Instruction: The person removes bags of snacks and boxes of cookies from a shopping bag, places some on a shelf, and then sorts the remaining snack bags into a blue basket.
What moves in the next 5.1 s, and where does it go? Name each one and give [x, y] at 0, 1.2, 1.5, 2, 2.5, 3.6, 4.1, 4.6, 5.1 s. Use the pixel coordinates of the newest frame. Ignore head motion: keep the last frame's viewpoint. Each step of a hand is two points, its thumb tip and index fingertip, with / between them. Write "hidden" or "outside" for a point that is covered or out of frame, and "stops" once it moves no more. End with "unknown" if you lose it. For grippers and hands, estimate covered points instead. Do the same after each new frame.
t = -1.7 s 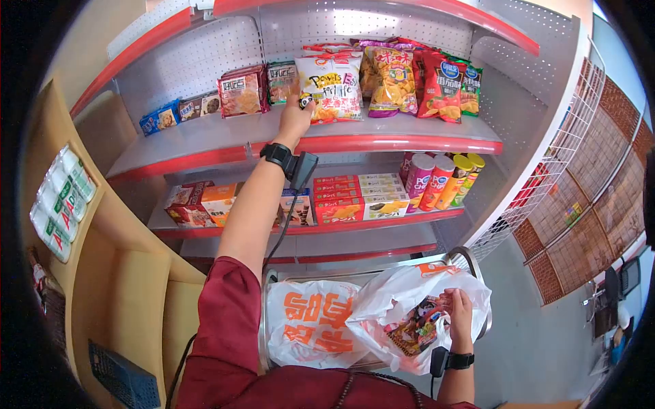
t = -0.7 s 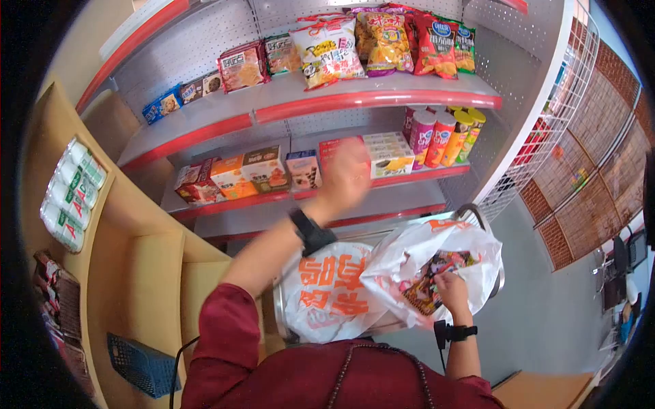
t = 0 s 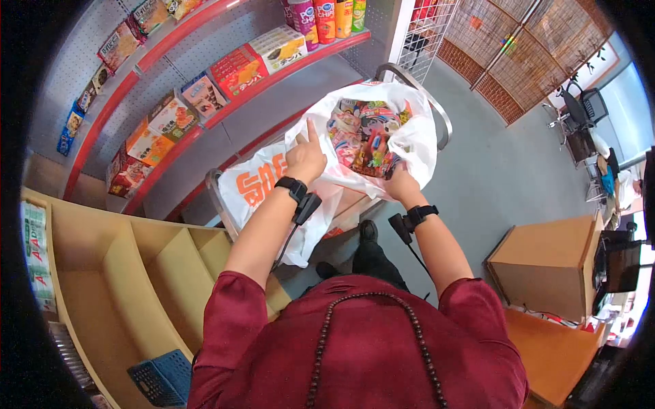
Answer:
black and red cartoon snack bag: [377, 143] [373, 126] [368, 121] [366, 131] [343, 120] [313, 201] [309, 225] stops
left hand: [320, 156]/[305, 118] [316, 123]/[289, 96] [329, 122]/[312, 112] [365, 124]/[350, 124] [313, 134]/[315, 131] [297, 241]/[285, 226] [292, 270]/[280, 255] [296, 262]/[288, 245] [298, 259]/[288, 246]
right hand: [386, 184]/[400, 168] [388, 115]/[388, 117] [389, 105]/[388, 109] [377, 119]/[370, 113] [372, 140]/[364, 133] [346, 240]/[334, 230] [339, 262]/[331, 253] [345, 263]/[334, 247] [344, 260]/[336, 245]

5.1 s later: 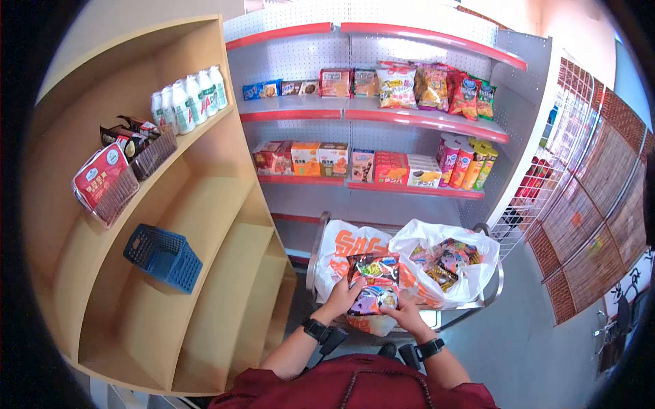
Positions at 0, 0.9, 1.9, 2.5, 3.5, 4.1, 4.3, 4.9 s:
black and red cartoon snack bag: [372, 283] [375, 280] [380, 269] [345, 248] [195, 183] [184, 177] stops
left hand: [363, 279]/[360, 272] [367, 304]/[359, 284] [365, 296]/[359, 290] [338, 273]/[333, 269] [205, 200]/[202, 205] [187, 186]/[176, 185] [184, 185]/[174, 180] [187, 181]/[179, 178]
right hand: [381, 309]/[382, 299] [384, 307]/[387, 297] [387, 291]/[387, 290] [360, 269]/[359, 267] [364, 235]/[363, 237] [354, 246]/[354, 248] [352, 245]/[351, 248] [348, 240]/[348, 244]

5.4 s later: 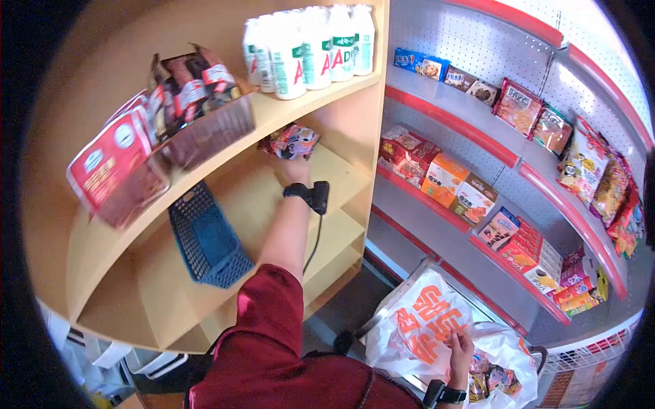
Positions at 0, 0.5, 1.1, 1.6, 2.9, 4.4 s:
black and red cartoon snack bag: [290, 141] [445, 308] [464, 372] [471, 367] [452, 342] [334, 139]
blue plastic basket: [209, 237] [209, 237] [204, 240] [270, 204] [315, 180] [328, 186]
left hand: [293, 155]/[293, 161] [413, 331]/[410, 317] [248, 254]/[209, 244] [253, 254]/[246, 251] [293, 211]/[286, 210] [325, 149]/[317, 141]
right hand: [454, 335]/[452, 334] [466, 367]/[478, 351] [465, 384]/[474, 373] [473, 379]/[479, 370] [452, 355]/[459, 345] [437, 318]/[442, 311]

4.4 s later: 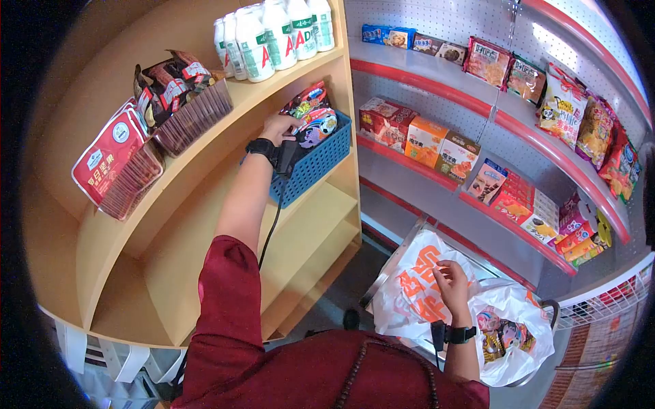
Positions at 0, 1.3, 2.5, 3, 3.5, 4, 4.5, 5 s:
black and red cartoon snack bag: [310, 115] [311, 133] [329, 135] [322, 132] [311, 129] [308, 131] [302, 133] [280, 131]
blue plastic basket: [311, 158] [306, 158] [301, 157] [305, 154] [305, 154] [305, 154] [305, 154] [308, 138]
left hand: [303, 124]/[295, 119] [294, 156]/[278, 163] [307, 149]/[291, 158] [315, 133]/[311, 128] [294, 125]/[293, 120] [291, 125]/[286, 114] [263, 196]/[258, 190] [354, 137]/[354, 141]
right hand: [435, 272]/[439, 265] [458, 290]/[460, 285] [454, 291]/[455, 287] [449, 287]/[451, 284] [448, 281]/[450, 278] [449, 281]/[450, 278] [456, 287]/[458, 285] [460, 295]/[463, 293]

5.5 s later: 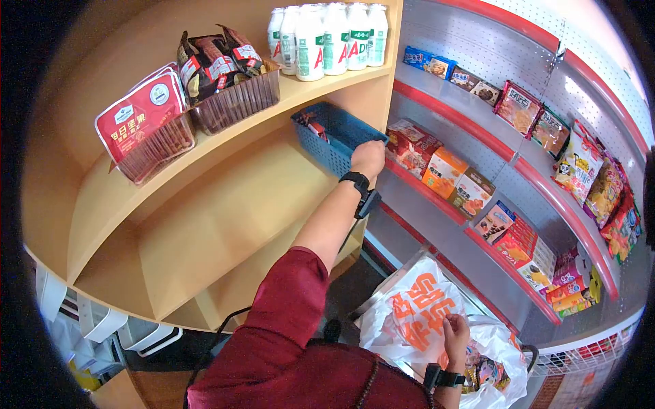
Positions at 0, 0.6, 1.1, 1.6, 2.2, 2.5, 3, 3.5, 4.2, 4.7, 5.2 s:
black and red cartoon snack bag: [313, 126] [334, 110] [324, 118] [315, 125] [309, 122] [302, 124] [288, 119] [303, 128] [427, 250] [428, 299] [417, 297]
blue plastic basket: [339, 139] [341, 146] [341, 146] [341, 146] [341, 146] [341, 146] [341, 146] [340, 157] [426, 298] [418, 331] [413, 329]
left hand: [378, 147]/[378, 150] [349, 129]/[342, 123] [325, 113]/[321, 102] [305, 109]/[306, 99] [308, 125]/[306, 109] [301, 140]/[302, 130] [280, 116]/[274, 105] [338, 156]/[330, 147] [403, 343]/[400, 337] [395, 366]/[393, 359] [393, 334]/[396, 313]
right hand: [446, 321]/[448, 318] [444, 323]/[446, 320] [434, 309]/[437, 307] [432, 304]/[435, 303] [434, 306]/[438, 304] [439, 325]/[443, 324] [471, 367]/[475, 366] [453, 377]/[454, 375] [485, 374]/[485, 373] [464, 315]/[469, 305] [435, 298]/[437, 292]

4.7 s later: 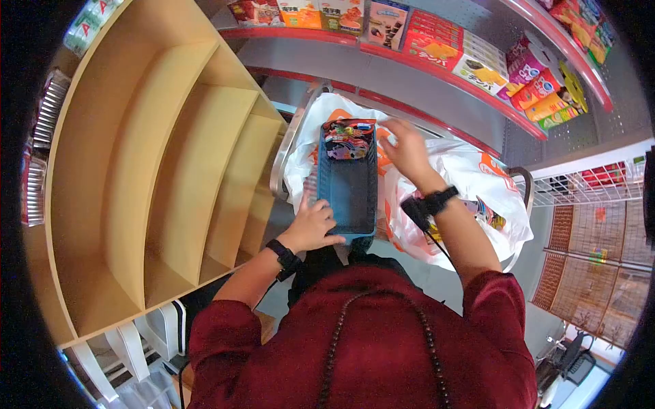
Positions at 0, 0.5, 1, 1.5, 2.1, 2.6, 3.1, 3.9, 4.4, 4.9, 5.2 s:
black and red cartoon snack bag: [348, 139] [342, 144] [352, 140] [341, 130] [344, 134] [344, 134] [344, 134] [344, 134] [344, 134] [351, 129] [343, 124]
black and red cartoon snack bag: hidden hidden hidden [476, 212] [480, 207] [480, 205] [472, 176] [344, 141] [339, 143] [350, 141] [345, 138]
left hand: [336, 236]/[329, 227] [321, 196]/[313, 170] [343, 176]/[346, 154] [371, 148]/[370, 145] [467, 163]/[487, 134] [440, 176]/[446, 167] [324, 197]/[314, 174] [321, 184]/[310, 184] [342, 169]/[340, 167] [353, 167]/[358, 159] [352, 173]/[360, 150]
right hand: [383, 139]/[383, 124] [350, 134]/[349, 126] [365, 111]/[365, 90] [472, 229]/[472, 223] [499, 213]/[508, 207] [487, 207]/[502, 192] [509, 166]/[512, 158] [367, 127]/[363, 128] [351, 141]/[352, 139] [390, 112]/[392, 106] [502, 159]/[502, 157]

